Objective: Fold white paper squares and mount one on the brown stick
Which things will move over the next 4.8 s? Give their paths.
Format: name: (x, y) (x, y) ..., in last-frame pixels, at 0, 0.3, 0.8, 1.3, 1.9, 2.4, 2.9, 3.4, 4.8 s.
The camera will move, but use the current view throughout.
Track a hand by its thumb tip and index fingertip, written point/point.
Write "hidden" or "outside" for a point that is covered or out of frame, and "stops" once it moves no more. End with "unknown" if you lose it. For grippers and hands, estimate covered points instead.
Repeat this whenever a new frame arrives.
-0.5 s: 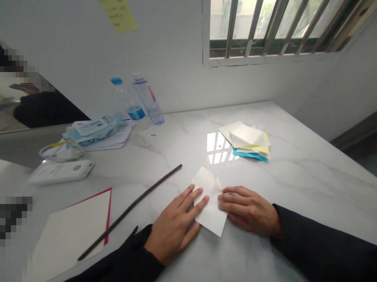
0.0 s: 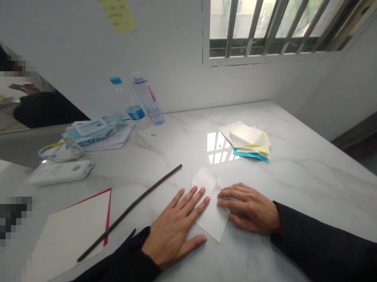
left hand: (207, 239)/(212, 200) (205, 238)/(211, 199) (198, 219)/(208, 199) stops
right hand: (231, 217)/(218, 207) (228, 214)/(213, 200) (228, 205)/(214, 193) (224, 184)/(216, 175) (215, 193)/(207, 176) (210, 196)/(203, 179) unknown

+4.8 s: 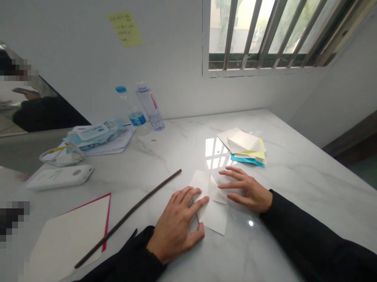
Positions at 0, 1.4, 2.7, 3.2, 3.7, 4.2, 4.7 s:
left hand: (198, 222)/(210, 200) (193, 214)/(208, 201) (193, 218)/(212, 202) (199, 224)/(210, 202) (200, 218)/(211, 201) stops
right hand: (228, 195)/(218, 188) (211, 236)/(196, 221) (223, 224)/(222, 221) (219, 219)/(220, 218) (226, 210)/(221, 209) (227, 210)/(223, 210) (224, 211)/(214, 203)

